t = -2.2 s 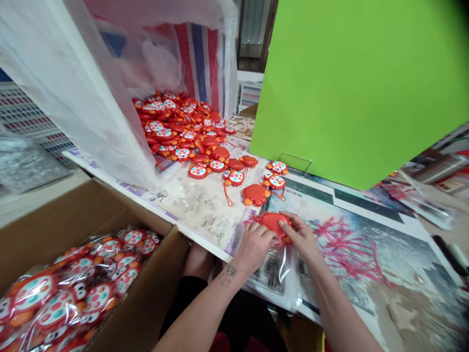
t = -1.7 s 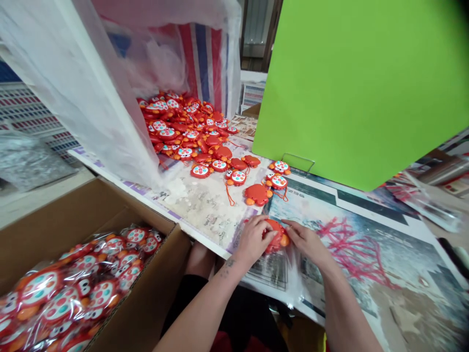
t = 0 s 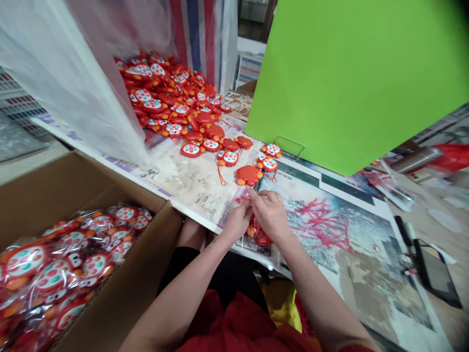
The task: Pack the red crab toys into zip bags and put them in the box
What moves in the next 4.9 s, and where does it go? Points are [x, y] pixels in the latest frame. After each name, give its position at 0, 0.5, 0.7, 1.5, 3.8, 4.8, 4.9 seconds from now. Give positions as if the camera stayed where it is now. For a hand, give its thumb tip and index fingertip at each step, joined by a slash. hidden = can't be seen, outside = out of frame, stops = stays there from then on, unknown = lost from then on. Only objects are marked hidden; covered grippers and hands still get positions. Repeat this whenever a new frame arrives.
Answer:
red crab toy: [248, 175] [248, 175] [248, 175] [248, 175] hidden [282, 197] [276, 198]
left hand: [252, 209]/[260, 204] [253, 208]/[260, 205] [254, 208]/[259, 206] [252, 210]/[259, 209] [258, 216]/[257, 211] [266, 215]/[263, 215] [268, 216]/[264, 216]
right hand: [255, 203]/[245, 189] [339, 222]/[340, 218] [349, 239]/[349, 228] [288, 214]/[287, 213] unknown

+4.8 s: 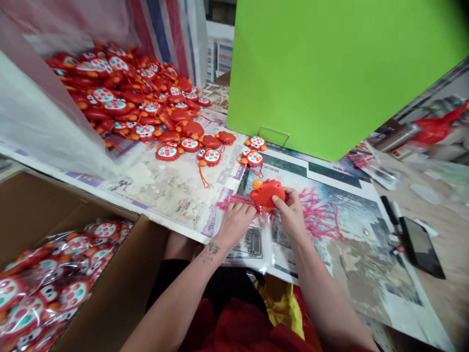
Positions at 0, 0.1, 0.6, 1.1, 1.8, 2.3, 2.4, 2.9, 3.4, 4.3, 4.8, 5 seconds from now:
red crab toy: [267, 195] [261, 197] [253, 217] [253, 218] [251, 225] [251, 237] [250, 240] [250, 240] [252, 238] [251, 235] stops
left hand: [254, 216]/[251, 215] [255, 216]/[252, 216] [252, 210]/[250, 212] [250, 210]/[249, 212] [238, 202]/[231, 192] [241, 211]/[246, 206] [240, 213]/[247, 208] [242, 216]/[249, 213] [241, 214]/[247, 210] [239, 213]/[242, 214] stops
right hand: [273, 196]/[278, 191] [268, 198]/[272, 192] [264, 196]/[256, 197] [265, 202]/[259, 194] [270, 198]/[268, 185] [249, 208]/[244, 195] [244, 208]/[237, 194] [251, 204]/[245, 194] unknown

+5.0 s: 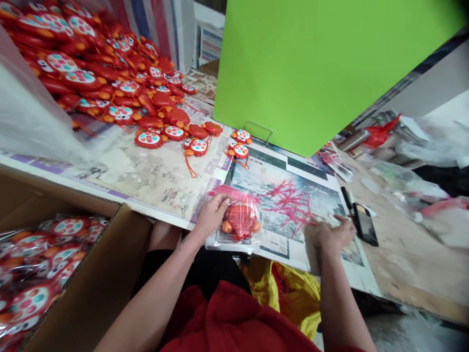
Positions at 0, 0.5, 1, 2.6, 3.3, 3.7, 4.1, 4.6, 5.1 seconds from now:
red crab toy: [239, 151] [239, 151] [239, 151] [239, 151] [234, 151] [235, 166] [236, 181] [244, 194] [266, 181]
red crab toy: [242, 136] [242, 136] [242, 136] [242, 136] [242, 136] [239, 148] [235, 162] stops
right hand: [324, 220]/[333, 217] [262, 200]/[259, 204] [260, 201]/[259, 201] [247, 206]/[242, 204] [232, 150]/[235, 139] unknown

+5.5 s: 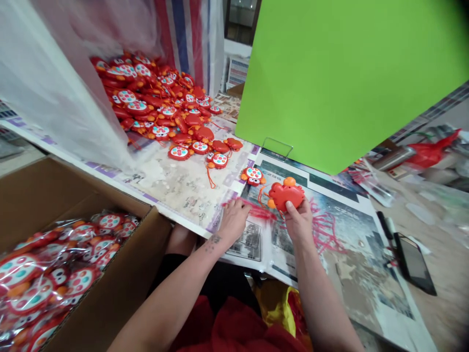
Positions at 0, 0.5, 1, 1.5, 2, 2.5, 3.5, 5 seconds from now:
red crab toy: [287, 196] [290, 195] [281, 197] [262, 211] [260, 218] [259, 224] [254, 228] [253, 231]
left hand: [247, 213]/[250, 211] [249, 212]/[251, 212] [254, 218]/[258, 216] [261, 219]/[257, 218] [259, 215]/[254, 217] [257, 213]/[253, 217] [249, 207]/[247, 208] [243, 211]/[249, 203]
right hand: [289, 201]/[294, 192] [292, 201]/[297, 192] [282, 205]/[288, 191] [271, 203]/[264, 196] [266, 206]/[260, 201] [275, 203]/[269, 205] [274, 205]/[273, 193] [337, 239]/[337, 236]

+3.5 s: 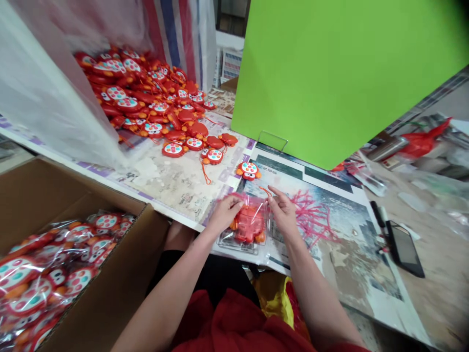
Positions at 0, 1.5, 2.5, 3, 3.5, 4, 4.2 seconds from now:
right hand: [268, 198]/[268, 187] [330, 229]/[330, 226] [271, 211]/[271, 207] [273, 210]/[271, 210] [268, 210]/[269, 199] [270, 211]/[271, 201] [271, 213]/[270, 210]

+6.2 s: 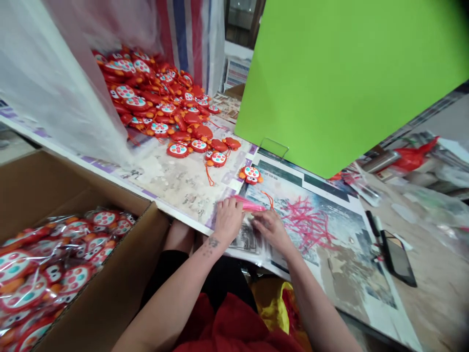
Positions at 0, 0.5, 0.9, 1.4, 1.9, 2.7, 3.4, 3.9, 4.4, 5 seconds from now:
red crab toy: [251, 174] [243, 176] [264, 183] [246, 200] [247, 208] [245, 208] [243, 212] [239, 210] [235, 211] [236, 212]
left hand: [245, 212]/[242, 208] [249, 216]/[245, 213] [248, 214]/[246, 200] [248, 217]/[247, 216] [254, 218]/[249, 215] [247, 211]/[243, 212] [240, 212]/[239, 213] [237, 212]/[234, 212] [230, 206]/[227, 196] [232, 207]/[226, 198]
right hand: [255, 219]/[251, 214] [236, 179]/[242, 169] [262, 187]/[268, 176] [248, 203]/[255, 189] [252, 200]/[246, 196] [252, 204]/[247, 198] [252, 204]/[248, 196] [249, 221]/[244, 198] [250, 212]/[247, 201] [251, 205]/[240, 198]

